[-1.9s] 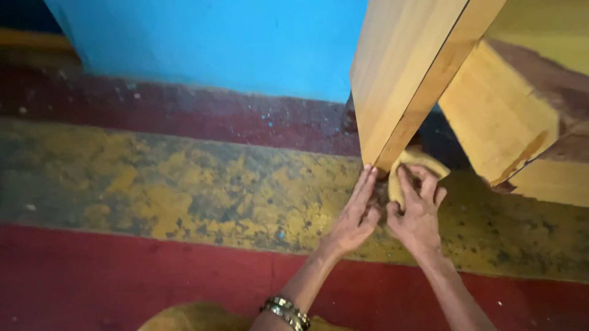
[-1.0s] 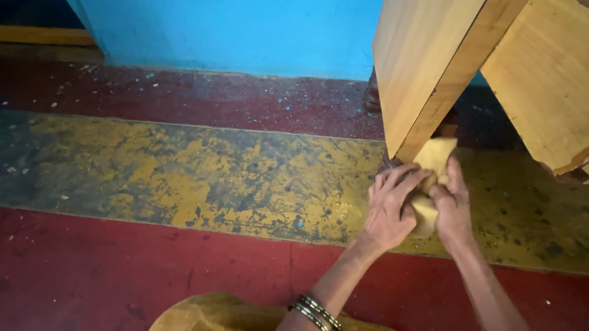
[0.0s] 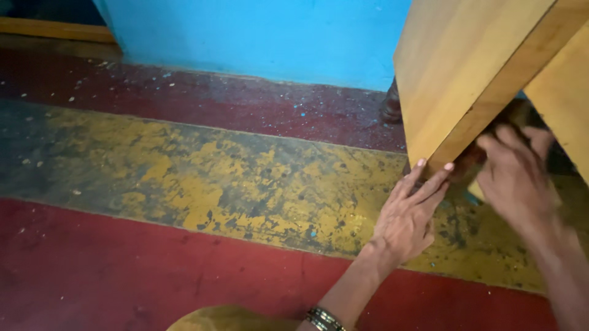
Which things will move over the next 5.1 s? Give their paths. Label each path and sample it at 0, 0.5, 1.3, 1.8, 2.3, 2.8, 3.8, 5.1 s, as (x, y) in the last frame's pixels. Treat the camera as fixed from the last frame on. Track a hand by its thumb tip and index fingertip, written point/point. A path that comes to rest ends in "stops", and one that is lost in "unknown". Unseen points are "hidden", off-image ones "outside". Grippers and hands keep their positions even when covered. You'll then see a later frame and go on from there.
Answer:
yellow sponge cloth: (502, 170) (492, 172) (476, 175) (478, 159) (515, 187) (451, 183) (445, 149) (430, 209)
left hand: (423, 218)/(445, 180) (502, 185)/(534, 145) (447, 173)/(440, 133) (435, 170)/(442, 138) (425, 167)/(438, 139) (425, 169)/(436, 139) (399, 155)/(394, 142) (414, 189)/(403, 169)
right hand: (491, 159)/(482, 149) (490, 139)/(479, 131) (492, 167)/(487, 149) (451, 179)/(475, 152) (490, 200)/(519, 171) (417, 211)/(432, 179) (413, 159)/(412, 124) (417, 217)/(433, 190)

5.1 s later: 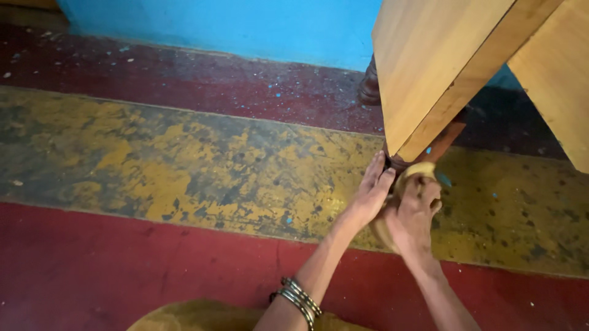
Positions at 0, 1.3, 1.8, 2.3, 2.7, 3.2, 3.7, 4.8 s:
yellow sponge cloth: (407, 191) (443, 193) (469, 180) (424, 182) (407, 198) (367, 229) (386, 163) (410, 181)
left hand: (391, 173)/(380, 153) (420, 203)/(403, 174) (396, 184)/(386, 160) (389, 195)/(387, 156) (391, 192)/(385, 153) (377, 188)/(381, 155) (346, 159)/(337, 141) (406, 189)/(378, 167)
right hand: (394, 200)/(410, 172) (424, 220)/(414, 193) (480, 171)/(486, 152) (440, 130)/(422, 130) (428, 175)/(418, 174) (371, 216)/(378, 187) (363, 188)/(361, 169) (390, 183)/(378, 158)

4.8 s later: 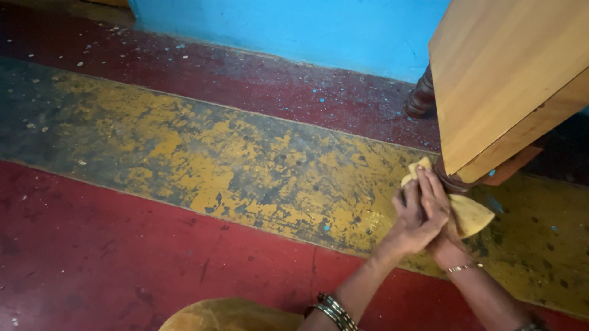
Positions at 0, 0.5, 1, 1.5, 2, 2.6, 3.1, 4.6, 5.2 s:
yellow sponge cloth: (449, 200) (466, 211) (502, 227) (488, 201) (469, 213) (437, 230) (482, 246) (443, 220) (457, 224)
left hand: (447, 209)/(416, 181) (448, 212)/(424, 196) (461, 225)/(453, 216) (442, 205)/(437, 171) (431, 213)/(432, 178) (419, 213)/(426, 175) (415, 204)/(420, 174) (404, 201)/(407, 190) (423, 204)/(409, 190)
right hand: (426, 199)/(417, 172) (438, 224)/(421, 206) (470, 252)/(458, 233) (494, 170)/(498, 155) (471, 174)/(466, 164) (465, 207)/(458, 203) (483, 249)/(475, 238) (409, 222)/(406, 202) (419, 231)/(418, 210)

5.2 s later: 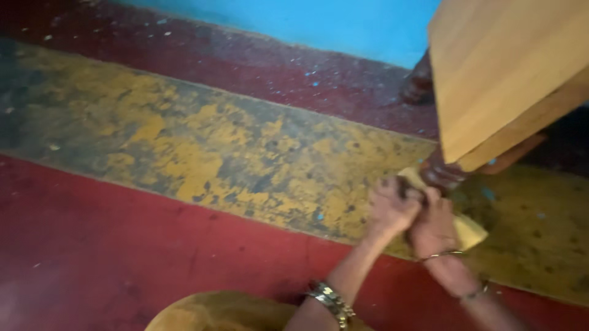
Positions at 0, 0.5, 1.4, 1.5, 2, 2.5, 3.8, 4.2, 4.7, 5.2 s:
yellow sponge cloth: (446, 211) (470, 227) (448, 184) (453, 192) (525, 209) (465, 193) (409, 195) (415, 199) (415, 192) (436, 194)
left hand: (415, 192)/(401, 179) (461, 221)/(436, 199) (425, 178)/(400, 167) (432, 187)/(403, 171) (445, 182)/(427, 151) (427, 193)/(431, 152) (396, 167)/(371, 153) (401, 169)/(375, 164) (401, 163)/(372, 157) (428, 185)/(398, 147)
right hand: (409, 219)/(409, 198) (439, 241)/(438, 221) (450, 177)/(431, 162) (417, 189)/(408, 175) (501, 216)/(499, 196) (471, 118)/(459, 117) (430, 193)/(432, 178) (430, 209)/(447, 197) (433, 202)/(443, 188) (445, 194)/(452, 180)

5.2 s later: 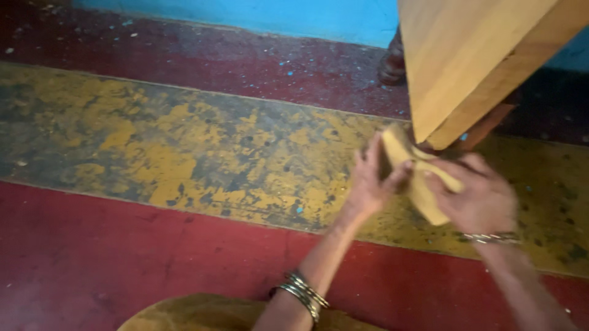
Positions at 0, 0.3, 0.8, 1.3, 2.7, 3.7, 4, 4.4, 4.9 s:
yellow sponge cloth: (421, 177) (427, 174) (439, 174) (439, 174) (441, 183) (463, 199) (448, 198) (454, 179) (451, 180)
left hand: (413, 168)/(381, 131) (412, 162)/(388, 134) (422, 171)/(396, 142) (415, 166)/(396, 141) (426, 174)/(412, 157) (402, 174)/(406, 138) (405, 161)/(410, 137) (414, 160)/(411, 141) (408, 160)/(411, 137)
right hand: (430, 175)/(437, 161) (435, 169)/(444, 159) (453, 172)/(465, 171) (456, 175)/(470, 172) (461, 185)/(478, 174) (476, 199)/(504, 169) (468, 178)/(467, 165) (464, 153)/(492, 157) (472, 165)/(510, 170)

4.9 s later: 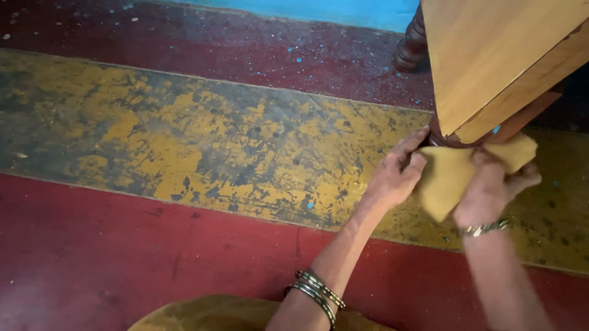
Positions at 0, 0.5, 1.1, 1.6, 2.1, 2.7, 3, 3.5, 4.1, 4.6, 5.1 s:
yellow sponge cloth: (465, 173) (458, 168) (453, 179) (454, 178) (456, 182) (501, 190) (458, 187) (462, 176) (459, 174) (451, 175) (392, 188)
left hand: (423, 152)/(426, 128) (417, 157)/(428, 116) (410, 172)/(425, 124) (410, 173)/(424, 125) (406, 173)/(421, 127) (412, 172)/(413, 125) (407, 161)/(418, 128) (437, 158)/(418, 128) (426, 163)/(421, 130) (421, 161)/(420, 132) (376, 153)/(384, 146)
right hand: (488, 158)/(529, 164) (472, 161)/(518, 154) (467, 167)/(509, 153) (468, 164)/(514, 143) (469, 140)/(523, 134) (512, 167)/(565, 160) (471, 166)/(513, 169) (474, 149)/(525, 146) (473, 157)/(521, 147) (463, 158)/(521, 158) (388, 186)/(409, 154)

